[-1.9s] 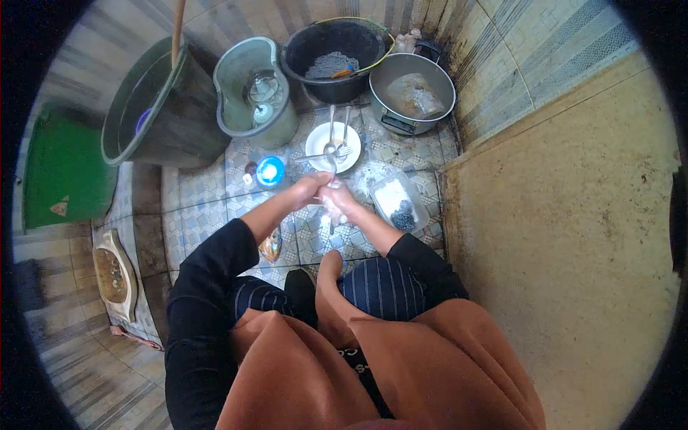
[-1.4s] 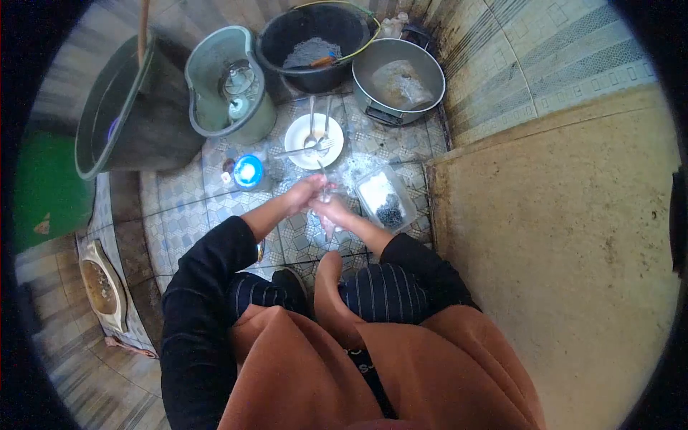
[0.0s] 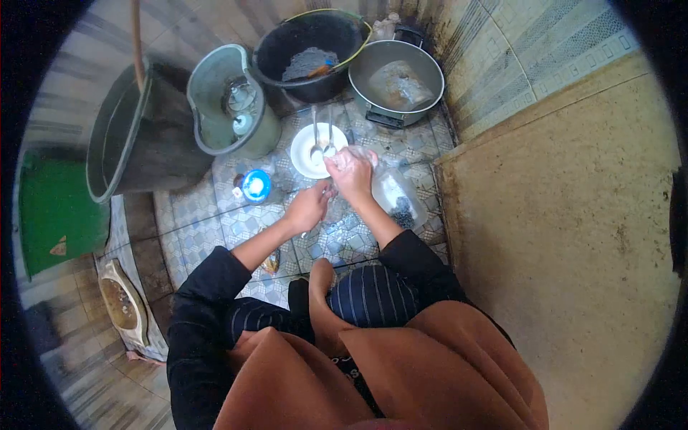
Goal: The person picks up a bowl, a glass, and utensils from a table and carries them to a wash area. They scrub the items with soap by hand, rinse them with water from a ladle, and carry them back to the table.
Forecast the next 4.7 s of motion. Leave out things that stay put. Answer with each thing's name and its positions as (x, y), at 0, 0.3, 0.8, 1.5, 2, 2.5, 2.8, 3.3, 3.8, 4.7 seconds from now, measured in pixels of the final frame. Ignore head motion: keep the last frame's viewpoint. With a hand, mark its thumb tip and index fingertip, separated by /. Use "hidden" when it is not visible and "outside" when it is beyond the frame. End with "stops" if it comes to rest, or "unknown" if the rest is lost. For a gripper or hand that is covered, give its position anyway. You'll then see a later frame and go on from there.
metal fork: (323, 199) (325, 190) (331, 193) (323, 203) (328, 196) (326, 212) (326, 210) (328, 205) (327, 224) (312, 215)
soapy scrubbing cloth: (346, 159) (369, 151) (347, 161) (353, 188) (347, 186) (356, 185) (371, 170) (340, 172) (338, 217) (355, 215)
left hand: (330, 193)/(328, 194) (321, 199)/(318, 199) (328, 202)/(326, 202) (323, 199)/(326, 203) (329, 201)/(334, 207) (328, 209)/(331, 210) (330, 213)/(333, 218) (328, 208)/(325, 215) (330, 221)/(332, 233) (322, 206)/(318, 212)
right hand: (333, 158)/(339, 156) (359, 149)/(362, 148) (335, 159)/(340, 163) (345, 166)/(343, 169) (340, 163)/(334, 169) (367, 152)/(349, 164) (362, 154)/(359, 170) (328, 168)/(336, 171) (326, 189)/(321, 199) (342, 216)/(357, 214)

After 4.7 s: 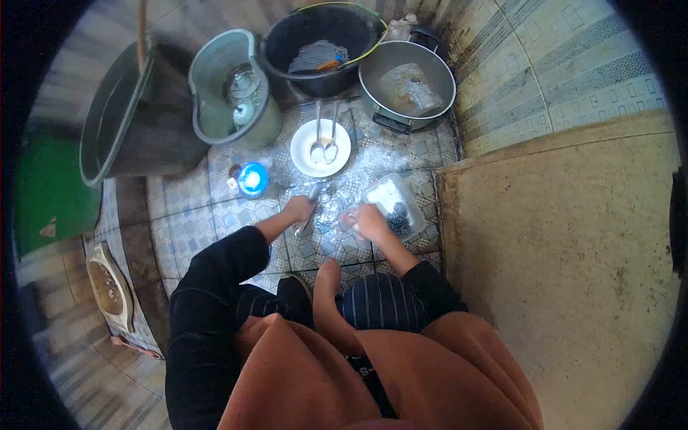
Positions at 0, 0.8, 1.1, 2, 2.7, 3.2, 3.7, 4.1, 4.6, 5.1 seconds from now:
metal spoon: (333, 134) (314, 140) (303, 157) (320, 184) (325, 202) (348, 181) (330, 222) (332, 229) stops
metal spoon: (318, 133) (312, 135) (303, 140) (318, 174) (320, 192) (323, 196) (301, 193) (323, 208) (326, 199) (332, 195)
soapy scrubbing cloth: (353, 218) (380, 202) (379, 175) (335, 172) (354, 188) (338, 202) (329, 234) (336, 180) (342, 173) (361, 170)
left hand: (318, 206)/(314, 211) (306, 134)/(304, 131) (297, 156)/(294, 155) (323, 197)/(307, 199) (341, 206)/(327, 210) (334, 211)/(327, 215) (303, 195)/(304, 201) (330, 213)/(332, 220) (325, 201)/(334, 209) (336, 204)/(337, 186)
right hand: (339, 218)/(354, 217) (364, 210)/(372, 205) (366, 182)/(371, 163) (326, 171)/(335, 168) (349, 165)/(347, 168) (333, 184)/(333, 187) (329, 234)/(336, 230) (323, 176)/(333, 174) (330, 163)/(334, 172) (363, 146)/(355, 155)

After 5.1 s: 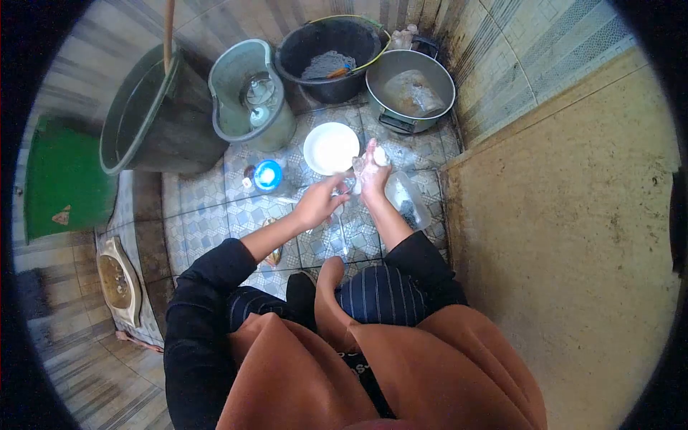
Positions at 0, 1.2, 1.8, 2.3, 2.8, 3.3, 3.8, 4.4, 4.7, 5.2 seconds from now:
white ceramic bowl: (331, 148) (331, 148) (331, 148) (331, 148) (331, 148) (331, 148) (334, 138) (319, 124) (325, 145) (325, 141)
metal spoon: (342, 184) (325, 179) (312, 138) (319, 177) (322, 195) (322, 230) stops
soapy scrubbing cloth: (369, 164) (356, 150) (368, 104) (329, 186) (335, 207) (389, 198) (393, 192) (350, 132) (321, 161) (317, 151)
left hand: (345, 192)/(346, 176) (328, 176)/(333, 179) (319, 149)/(326, 162) (310, 147)/(324, 150) (329, 177)/(333, 181) (322, 173)/(320, 172) (323, 136)/(318, 143) (319, 117)/(300, 108) (297, 128)/(304, 131) (302, 132)/(302, 132)
right hand: (370, 141)/(363, 151) (337, 145)/(336, 144) (351, 95)/(350, 98) (311, 183)/(314, 179) (325, 218)/(332, 209) (389, 205)/(386, 200) (384, 201)/(385, 192) (340, 137)/(347, 128) (318, 150)/(320, 153) (308, 151)/(311, 155)

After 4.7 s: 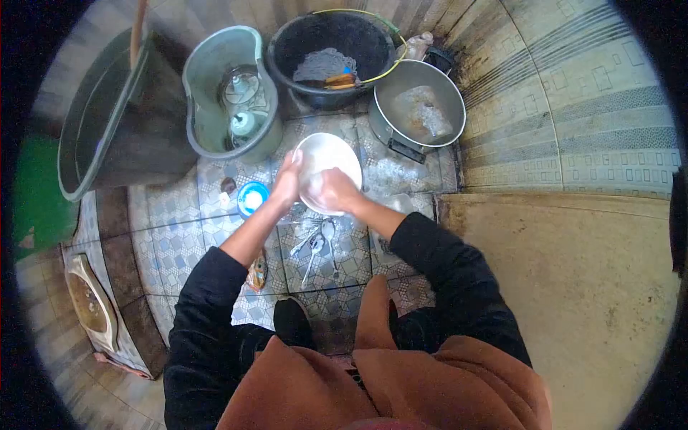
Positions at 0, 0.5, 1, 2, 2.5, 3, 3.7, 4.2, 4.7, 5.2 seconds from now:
white ceramic bowl: (327, 173) (331, 173) (325, 173) (320, 188) (328, 178) (316, 177) (313, 184) (313, 179) (303, 174) (324, 175)
soapy scrubbing cloth: (318, 187) (316, 179) (311, 174) (325, 197) (312, 167) (337, 163) (336, 189) (354, 172) (370, 177) (307, 159)
left hand: (294, 149)/(299, 149) (303, 159)/(299, 153) (294, 161)/(295, 150) (285, 165)/(292, 156) (287, 161)/(296, 154) (285, 159)/(291, 152) (282, 162)/(288, 150) (281, 160)/(286, 150) (271, 158)/(275, 149) (293, 162)/(293, 152)
right hand: (317, 176)/(316, 177) (307, 179)/(309, 181) (304, 180)/(305, 175) (318, 195)/(321, 191) (303, 174)/(306, 161) (332, 178)/(327, 161) (346, 193)/(334, 185) (358, 175)/(357, 172) (371, 178)/(370, 173) (296, 161)/(301, 152)

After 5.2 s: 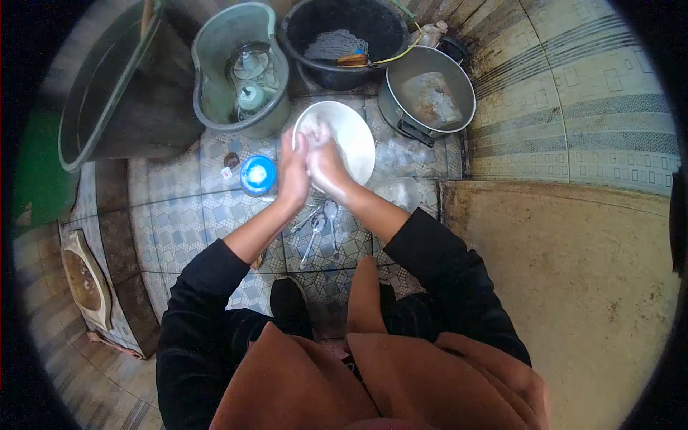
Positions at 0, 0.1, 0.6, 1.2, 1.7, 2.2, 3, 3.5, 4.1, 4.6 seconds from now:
white ceramic bowl: (334, 147) (327, 148) (329, 153) (334, 156) (325, 158) (328, 169) (313, 138) (318, 157) (320, 167) (314, 168)
soapy scrubbing cloth: (316, 133) (311, 165) (312, 165) (313, 169) (372, 161) (320, 120) (308, 157) (332, 104) (309, 134) (323, 120)
left hand: (303, 134)/(302, 125) (293, 136)/(294, 125) (293, 140)/(299, 135) (303, 134)/(309, 131) (280, 136)/(311, 139) (301, 138)/(314, 142) (291, 135)/(303, 139) (287, 136)/(298, 136) (312, 162)/(316, 162) (304, 152)/(306, 163)
right hand: (305, 134)/(310, 126) (302, 163)/(306, 155) (299, 173)/(300, 149) (300, 191)/(308, 142) (340, 158)/(335, 142) (311, 129)/(323, 127) (298, 166)/(300, 154) (314, 109)/(323, 109) (306, 142)/(298, 121) (308, 128)/(304, 107)

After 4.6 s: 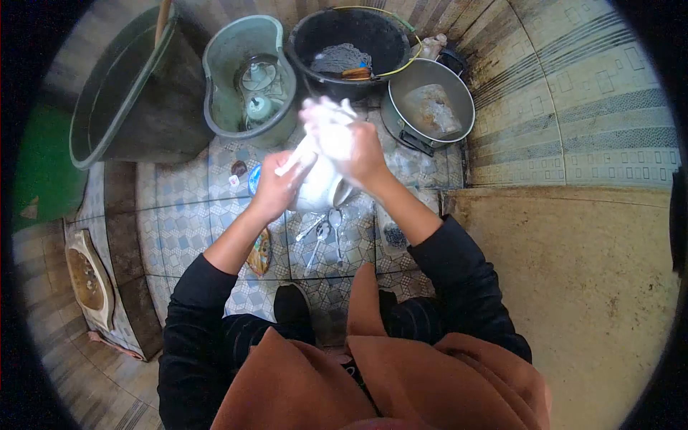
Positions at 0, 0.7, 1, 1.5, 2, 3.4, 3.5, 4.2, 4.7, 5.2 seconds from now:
white ceramic bowl: (320, 174) (333, 170) (317, 138) (312, 145) (326, 165) (327, 177) (330, 179) (341, 180) (303, 174) (92, 223)
soapy scrubbing cloth: (329, 129) (307, 126) (309, 176) (365, 133) (305, 138) (330, 201) (328, 189) (324, 194) (381, 153) (129, 89)
left hand: (311, 158)/(313, 169) (305, 143)/(319, 146) (269, 125)/(294, 125) (263, 125)/(288, 125) (324, 170)/(324, 158) (293, 169)/(316, 167) (294, 177)/(314, 173) (318, 168)/(325, 175) (281, 188)/(279, 171) (89, 253)/(94, 244)
right hand: (315, 135)/(311, 116) (305, 140)/(311, 133) (298, 187)/(288, 167) (356, 105)/(344, 110) (301, 147)/(300, 128) (334, 215)/(338, 203) (330, 203)/(337, 191) (326, 201)/(324, 190) (372, 152)/(375, 143) (127, 91)/(130, 89)

